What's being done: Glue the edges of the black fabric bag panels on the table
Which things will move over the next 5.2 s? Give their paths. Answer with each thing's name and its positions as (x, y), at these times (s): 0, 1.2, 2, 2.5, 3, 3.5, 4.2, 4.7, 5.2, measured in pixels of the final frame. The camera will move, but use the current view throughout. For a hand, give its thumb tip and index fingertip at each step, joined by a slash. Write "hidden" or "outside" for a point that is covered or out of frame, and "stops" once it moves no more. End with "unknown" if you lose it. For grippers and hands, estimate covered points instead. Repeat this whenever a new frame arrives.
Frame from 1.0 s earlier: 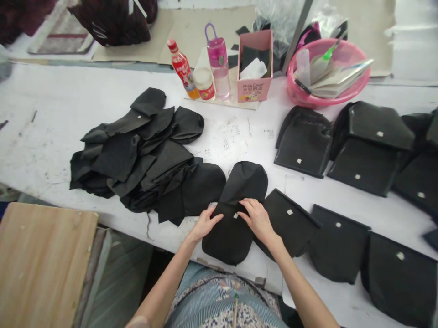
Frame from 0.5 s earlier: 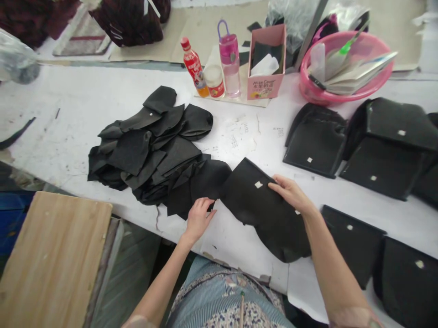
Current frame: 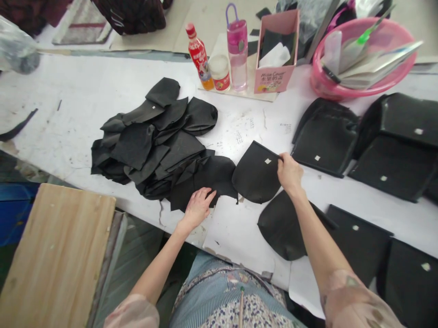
black fabric bag panel: (216, 179) (226, 221) (229, 223) (229, 224) (239, 219) (235, 228) (224, 237) (230, 225) (231, 228)
black fabric bag panel: (183, 191) (183, 191) (183, 191) (183, 191) (183, 191) (183, 191) (183, 191) (191, 182) (186, 184)
left hand: (205, 205)/(216, 192) (238, 230)/(240, 221) (207, 227)/(205, 224) (203, 228)/(203, 227) (226, 201)/(229, 192) (222, 204)/(217, 209) (217, 223)/(216, 217) (204, 206)/(208, 196) (189, 205)/(195, 204)
right hand: (280, 161)/(277, 158) (242, 221)/(240, 213) (230, 254)/(229, 245) (237, 239)/(236, 242) (279, 189)/(279, 192) (274, 197)/(278, 189) (242, 218)/(241, 220) (249, 206)/(243, 201) (248, 206)/(243, 200)

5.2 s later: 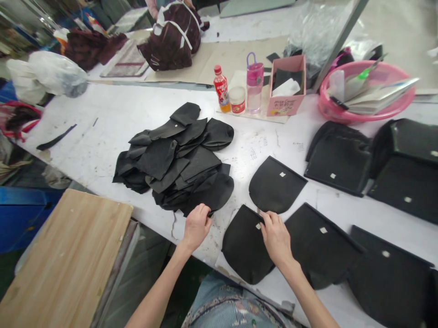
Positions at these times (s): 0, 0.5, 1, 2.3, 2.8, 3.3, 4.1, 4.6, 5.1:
black fabric bag panel: (248, 244) (262, 241) stops
black fabric bag panel: (211, 193) (199, 257) (222, 238) (235, 240) (267, 270) outside outside outside outside
left hand: (204, 218)/(210, 216) (181, 209)/(182, 214) (202, 215)/(215, 217) unknown
right hand: (264, 222)/(259, 215) (224, 254)/(221, 241) (249, 234)/(248, 226) (283, 203)/(284, 208) (305, 292)/(303, 268) outside outside outside unknown

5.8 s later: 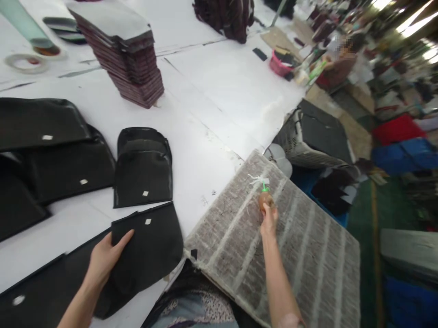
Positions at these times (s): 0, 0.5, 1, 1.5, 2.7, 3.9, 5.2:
black fabric bag panel: (148, 246) (153, 244) (140, 241) stops
amber glue bottle with green nozzle: (266, 202) (272, 210) (200, 227) (154, 244) (191, 228) (187, 227) (190, 247)
left hand: (137, 230)/(131, 232) (141, 227)/(135, 229) (95, 252)/(94, 245) (84, 262)/(69, 250) (155, 244)/(155, 226) (164, 238)/(162, 215) (163, 238)/(162, 215)
right hand: (272, 201)/(270, 201) (272, 216)/(270, 208) (205, 224)/(204, 216) (151, 246)/(159, 229) (190, 238)/(199, 218) (186, 232)/(191, 218) (188, 252)/(195, 236)

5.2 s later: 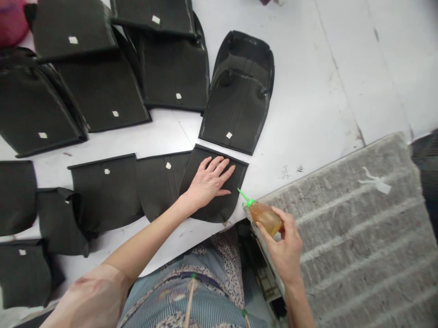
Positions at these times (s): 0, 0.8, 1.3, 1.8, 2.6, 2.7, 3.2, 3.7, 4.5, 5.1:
amber glue bottle with green nozzle: (265, 219) (259, 233) (253, 245) (248, 245) (250, 246) (252, 249) (256, 253) (252, 253) (239, 253) (232, 254)
left hand: (228, 190)/(234, 167) (219, 215)/(226, 189) (217, 212)/(226, 189) (216, 209)/(226, 188) (218, 209)/(227, 188) (218, 209)/(227, 188) (225, 206)/(229, 185) (226, 206)/(229, 184) unknown
right hand: (259, 222)/(271, 209) (254, 237)/(263, 223) (248, 251)/(258, 236) (241, 249)/(254, 237) (245, 251)/(257, 238) (247, 252)/(257, 239) (249, 255)/(263, 244) (247, 255)/(261, 247) (234, 257)/(247, 247) (224, 257)/(240, 249)

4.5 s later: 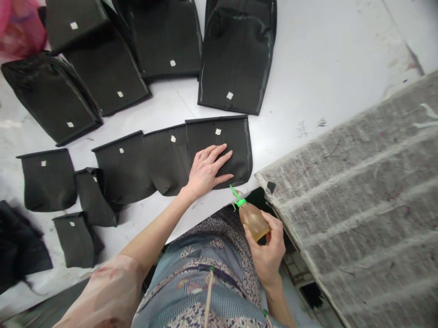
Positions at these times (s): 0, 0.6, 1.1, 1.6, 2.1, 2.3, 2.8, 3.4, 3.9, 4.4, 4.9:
amber glue bottle with green nozzle: (253, 221) (245, 222) (230, 223) (227, 224) (224, 222) (223, 224) (257, 232) (245, 230) (226, 222) (220, 221) (214, 220)
right hand: (248, 226)/(262, 214) (238, 226)/(254, 216) (223, 227)/(238, 217) (219, 227)/(234, 216) (216, 226)/(231, 215) (215, 227)/(230, 216) (267, 235)/(260, 219) (235, 234)/(256, 225) (218, 224)/(235, 212) (214, 221)/(226, 208) (210, 220)/(218, 204)

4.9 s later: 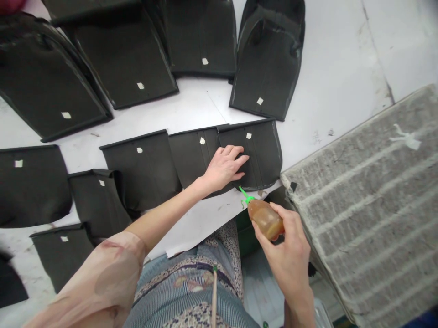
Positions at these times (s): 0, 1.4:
amber glue bottle with green nozzle: (266, 220) (258, 148)
left hand: (241, 172)/(247, 158) (219, 131)/(217, 133)
right hand: (259, 220)/(269, 205) (252, 155)/(262, 137)

